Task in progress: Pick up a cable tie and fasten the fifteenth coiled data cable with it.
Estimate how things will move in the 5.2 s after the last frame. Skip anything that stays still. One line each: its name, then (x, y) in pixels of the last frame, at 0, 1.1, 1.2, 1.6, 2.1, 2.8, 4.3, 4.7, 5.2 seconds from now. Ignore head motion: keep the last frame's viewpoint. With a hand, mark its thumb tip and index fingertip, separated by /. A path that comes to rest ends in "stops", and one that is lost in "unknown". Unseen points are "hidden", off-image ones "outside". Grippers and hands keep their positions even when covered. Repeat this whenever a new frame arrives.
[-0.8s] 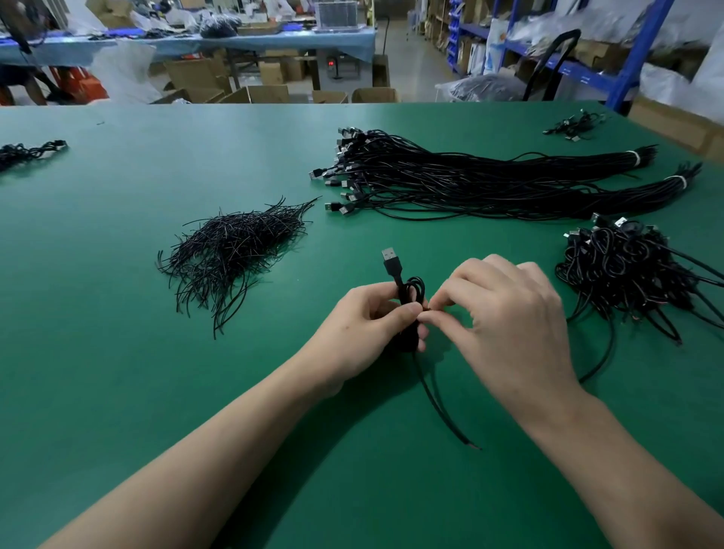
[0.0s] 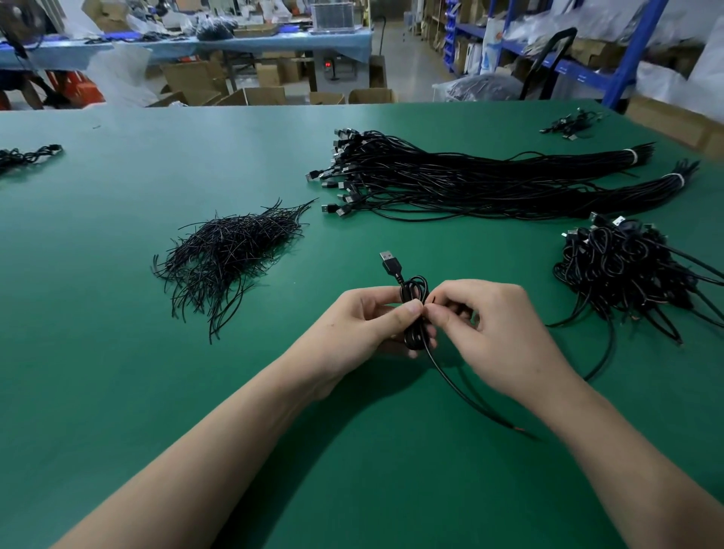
coiled black USB cable with twist tie: (414, 310) (414, 301) (422, 296) (416, 293) (434, 299) (429, 296) (427, 295) (433, 319) (471, 269)
left hand: (416, 305)/(432, 313) (418, 298)/(420, 294) (423, 299)/(424, 281) (406, 268)/(401, 307) (421, 288)/(415, 284) (416, 294)/(420, 282) (424, 298)/(418, 289) (418, 303)/(425, 294) (405, 301)/(426, 280)
right hand: (426, 308)/(432, 325) (424, 301)/(427, 319) (427, 300)/(425, 314) (429, 292)/(430, 309) (430, 303)/(427, 312) (427, 310)/(426, 314) (427, 304)/(422, 313) (437, 292)/(419, 340) (460, 269)/(467, 289)

